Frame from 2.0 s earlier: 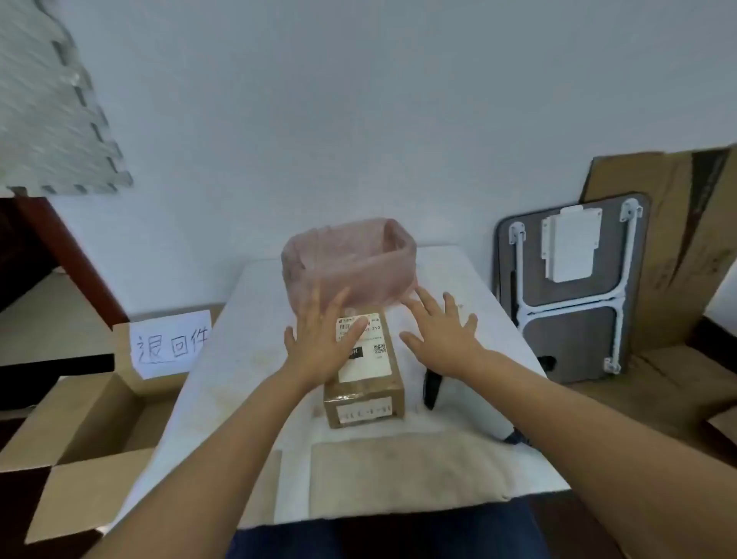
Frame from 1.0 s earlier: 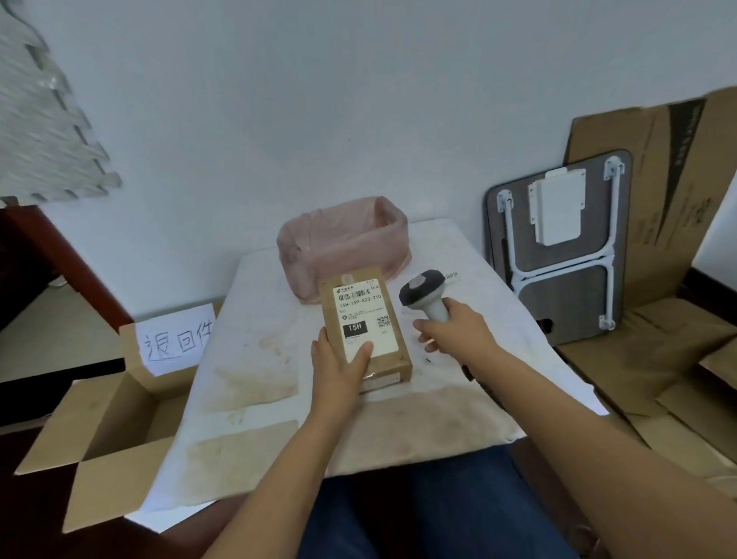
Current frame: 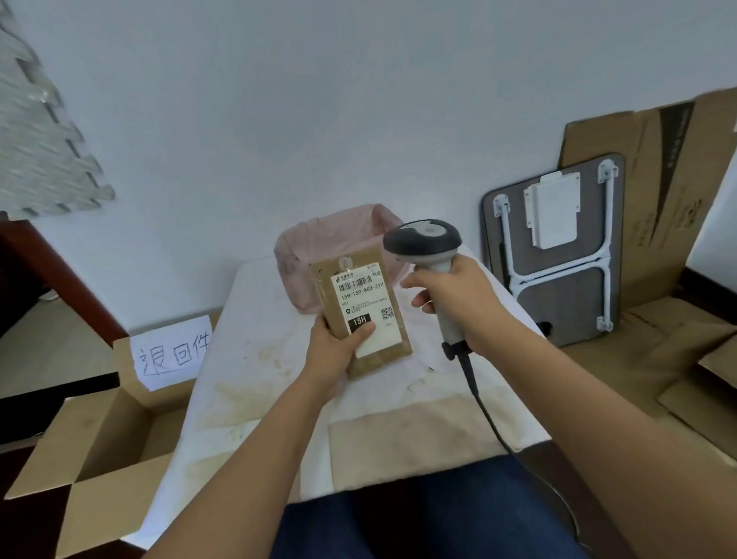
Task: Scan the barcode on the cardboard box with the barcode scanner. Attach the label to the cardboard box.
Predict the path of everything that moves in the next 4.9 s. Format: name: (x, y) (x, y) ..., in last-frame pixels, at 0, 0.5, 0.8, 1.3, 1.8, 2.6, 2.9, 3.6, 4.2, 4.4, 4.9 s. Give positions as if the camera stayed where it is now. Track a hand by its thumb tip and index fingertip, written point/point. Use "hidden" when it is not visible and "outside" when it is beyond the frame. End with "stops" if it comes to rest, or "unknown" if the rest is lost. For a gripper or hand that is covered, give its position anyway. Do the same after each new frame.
small cardboard box with shipping label: (362, 310) (353, 305) (350, 304) (349, 305) (350, 305) (356, 304) (359, 306) (361, 313) (379, 371) (378, 373) (376, 377)
gray and black barcode scanner: (432, 265) (400, 328) (399, 331) (396, 329) (399, 327) (409, 313) (441, 327) (454, 330) (455, 335) (453, 334) (466, 339)
left hand: (372, 328)/(349, 312) (373, 316)/(350, 304) (373, 318)/(350, 304) (367, 321)/(344, 305) (369, 315)/(345, 303) (369, 319)/(346, 306) (370, 322)/(348, 306) (370, 326)/(350, 318) (372, 360)/(366, 384) (351, 342)/(321, 343) (399, 271)/(396, 272)
right hand: (410, 277)/(409, 277) (376, 336)/(387, 347) (376, 342)/(389, 353) (375, 338)/(388, 353) (379, 337)/(381, 351) (389, 324)/(408, 313) (445, 347)/(447, 322) (453, 354)/(461, 314) (473, 351)/(461, 309) (471, 337)/(458, 307) (485, 273)/(469, 267)

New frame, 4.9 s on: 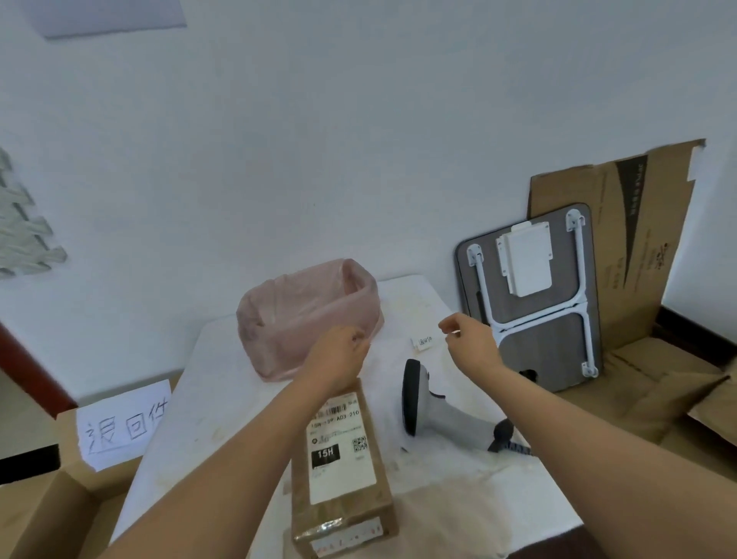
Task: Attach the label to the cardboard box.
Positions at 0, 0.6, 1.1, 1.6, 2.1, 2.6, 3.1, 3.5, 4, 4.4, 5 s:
small white handwritten label: (424, 341) (424, 342) (428, 333) (375, 340) (305, 403) (296, 446) (318, 448) (324, 446) (327, 443) (328, 449) (328, 454)
left hand: (366, 337)/(365, 336) (396, 330)/(401, 328) (399, 322)/(405, 320) (369, 345)/(373, 335) (293, 410)/(301, 407) (281, 448)/(287, 432) (287, 447)/(290, 435) (295, 451)/(309, 449) (310, 462)/(317, 460) (304, 451)/(312, 440) (304, 446)/(317, 448)
right hand: (458, 334)/(442, 327) (426, 341)/(432, 331) (439, 327)/(440, 326) (384, 336)/(384, 337) (325, 411)/(318, 410) (316, 458)/(310, 458) (335, 456)/(330, 466) (344, 452)/(338, 464) (344, 447)/(340, 448) (343, 440)/(339, 440) (341, 441)/(338, 438)

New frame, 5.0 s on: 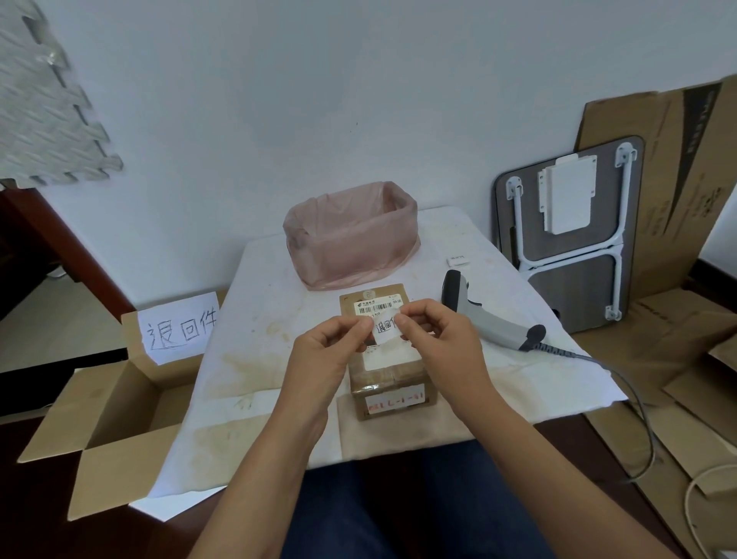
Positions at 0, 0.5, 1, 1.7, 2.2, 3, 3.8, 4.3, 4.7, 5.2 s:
small white handwritten label: (386, 326) (388, 324) (383, 316) (382, 324) (376, 285) (383, 215) (384, 224) (389, 271) (388, 294) (377, 320)
white label backing paper: hidden hidden hidden hidden (351, 281) (338, 212) hidden hidden hidden hidden
left hand: (367, 315)/(376, 321) (370, 322)/(375, 323) (372, 316)/(375, 316) (373, 318)/(378, 316) (334, 284)/(343, 285) (327, 209)/(337, 206) (365, 213)/(369, 213) (387, 281)/(382, 276) (377, 304)/(378, 306) (362, 314)/(366, 326)
right hand: (397, 316)/(394, 315) (399, 314)/(401, 304) (383, 320)/(378, 321) (384, 319)/(384, 323) (388, 289)/(384, 295) (388, 216)/(382, 220) (388, 226)/(383, 230) (393, 274)/(386, 275) (391, 300)/(386, 301) (392, 316)/(397, 301)

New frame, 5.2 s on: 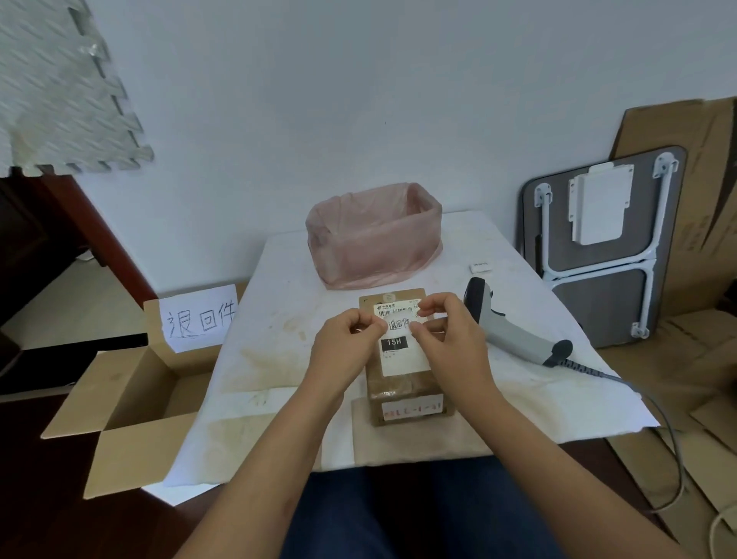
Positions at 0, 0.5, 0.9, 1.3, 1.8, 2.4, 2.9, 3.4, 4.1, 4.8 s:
small white handwritten label: (397, 325) (404, 326) (405, 330) (404, 331) (406, 332) (413, 331) (408, 335) stops
left hand: (382, 318)/(386, 331) (385, 319)/(385, 328) (388, 318)/(387, 327) (387, 319)/(385, 328) (387, 322)/(386, 329) (400, 337)/(407, 330) (404, 330)/(398, 320) (392, 343)/(392, 339) (383, 349)/(406, 339) (363, 343)/(379, 338)
right hand: (414, 322)/(419, 307) (425, 324)/(418, 316) (412, 314)/(418, 305) (414, 328)/(419, 309) (415, 334)/(415, 322) (414, 333)/(411, 323) (413, 333)/(413, 322) (414, 334)/(412, 322) (414, 334)/(411, 325) (434, 331)/(430, 322)

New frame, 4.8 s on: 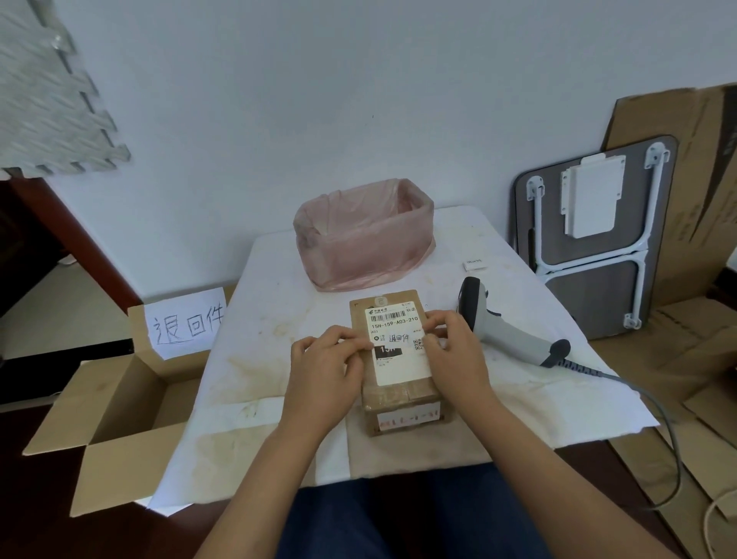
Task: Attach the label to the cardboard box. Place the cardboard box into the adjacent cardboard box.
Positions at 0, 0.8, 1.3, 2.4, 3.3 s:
small cardboard box with shipping label: (397, 360) (416, 362) (424, 342) (139, 312) (206, 389)
small white handwritten label: (398, 338) (423, 347) (431, 328) (160, 306) (216, 382)
left hand: (356, 350)/(373, 343) (402, 374)/(372, 317) (402, 364)/(369, 298) (148, 323)/(97, 298) (201, 387)/(187, 391)
right hand: (429, 334)/(424, 325) (435, 334)/(450, 324) (448, 321)/(466, 297) (226, 282)/(212, 270) (209, 316)/(195, 316)

